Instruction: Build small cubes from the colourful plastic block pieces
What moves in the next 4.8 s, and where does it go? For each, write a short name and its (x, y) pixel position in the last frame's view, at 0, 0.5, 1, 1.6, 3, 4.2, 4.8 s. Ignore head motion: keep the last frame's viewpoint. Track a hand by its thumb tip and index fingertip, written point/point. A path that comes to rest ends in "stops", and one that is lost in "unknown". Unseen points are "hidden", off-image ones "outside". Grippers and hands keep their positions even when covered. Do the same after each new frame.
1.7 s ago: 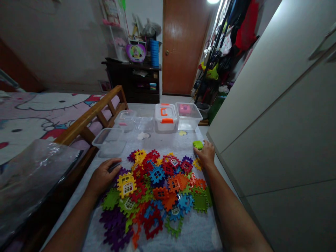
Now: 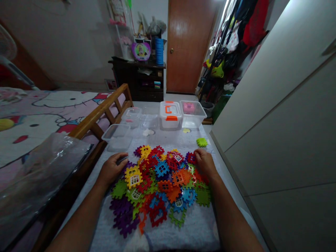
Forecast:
red tile with white window: (177, 157) (178, 156) (198, 151) (193, 157) (191, 150) (193, 147) (191, 146)
right hand: (196, 153)/(193, 156) (178, 161)/(180, 155) (196, 156)/(198, 147) (195, 163)/(192, 155) (192, 154)/(193, 146) (190, 151)/(196, 146) (189, 149)/(194, 145)

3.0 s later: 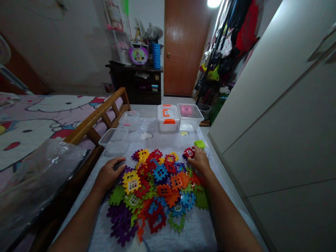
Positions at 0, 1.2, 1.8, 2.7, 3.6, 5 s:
right hand: (190, 157)/(191, 149) (188, 154)/(194, 148) (187, 151)/(192, 147) (192, 155)/(186, 147) (196, 143)/(195, 130) (188, 161)/(188, 164)

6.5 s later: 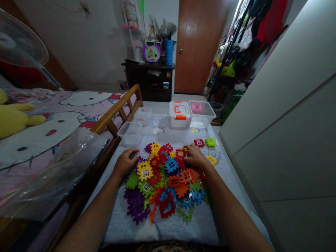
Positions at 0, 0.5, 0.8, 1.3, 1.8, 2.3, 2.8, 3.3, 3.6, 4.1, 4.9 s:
red window tile: (181, 153) (185, 152) (182, 160) (182, 161) (200, 152) (200, 152) (200, 153) (200, 153) (200, 153) (202, 146) (199, 142)
right hand: (185, 159)/(183, 148) (187, 159)/(185, 150) (186, 168)/(180, 158) (182, 170)/(180, 161) (199, 156)/(203, 152) (198, 157)/(202, 153) (199, 157)/(203, 153) (198, 157)/(204, 153) (198, 157)/(204, 152) (200, 151)/(203, 143) (201, 147)/(198, 139)

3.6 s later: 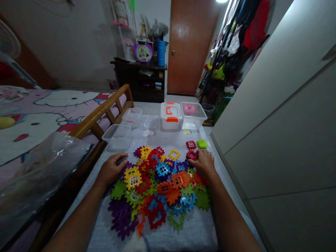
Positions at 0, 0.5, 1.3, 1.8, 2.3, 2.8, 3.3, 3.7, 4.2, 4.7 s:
red window tile: (192, 155) (194, 148) (191, 144) stops
red toothed tile: (159, 152) (159, 152) (159, 152) (159, 152) (159, 152) (159, 152) (164, 150) (176, 153) (174, 157) (176, 153)
right hand: (190, 159)/(196, 154) (192, 153)/(194, 145) (193, 149)/(190, 140) (184, 156)/(179, 151) (180, 154)/(180, 156) (163, 152)/(162, 147) (168, 154)/(165, 151) (181, 157)/(177, 154) (177, 160)/(174, 153) (173, 155)/(172, 151)

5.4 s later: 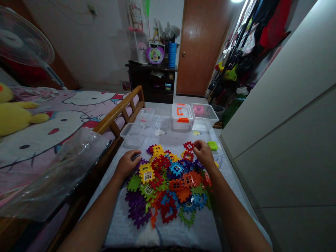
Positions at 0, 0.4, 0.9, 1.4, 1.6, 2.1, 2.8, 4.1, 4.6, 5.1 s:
red toothed tile: (188, 156) (189, 157) (191, 157) (190, 156) (190, 157) (190, 156) (190, 157) (201, 144) stops
red four-pane window tile: (188, 146) (189, 155) (191, 155) (190, 155) (190, 155) (190, 155) (190, 155) (201, 143) stops
right hand: (194, 148)/(192, 147) (192, 157)/(192, 159) (192, 158)/(195, 154) (189, 160)/(193, 156) (189, 160)/(193, 157) (189, 159)/(192, 156) (190, 159)/(192, 154) (203, 149)/(201, 141) (204, 149)/(200, 141) (195, 158)/(190, 152)

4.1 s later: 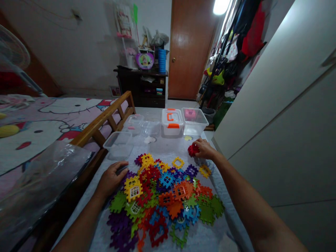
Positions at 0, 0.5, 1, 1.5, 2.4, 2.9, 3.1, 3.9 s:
yellow window tile: (147, 159) (147, 159) (147, 159) (147, 158) (137, 179) (165, 186) (168, 189) (165, 191)
left hand: (128, 169)/(128, 165) (128, 169)/(128, 165) (130, 168)/(130, 164) (150, 160)/(150, 156) (139, 172)/(140, 172) (164, 205)/(170, 202) (159, 208)/(172, 200) (123, 195)/(125, 184)
right hand: (195, 155)/(193, 147) (196, 155)/(192, 147) (187, 165)/(182, 159) (184, 169)/(178, 163) (211, 180)/(207, 175) (212, 181)/(208, 175) (211, 180)/(207, 173) (175, 192)/(168, 192)

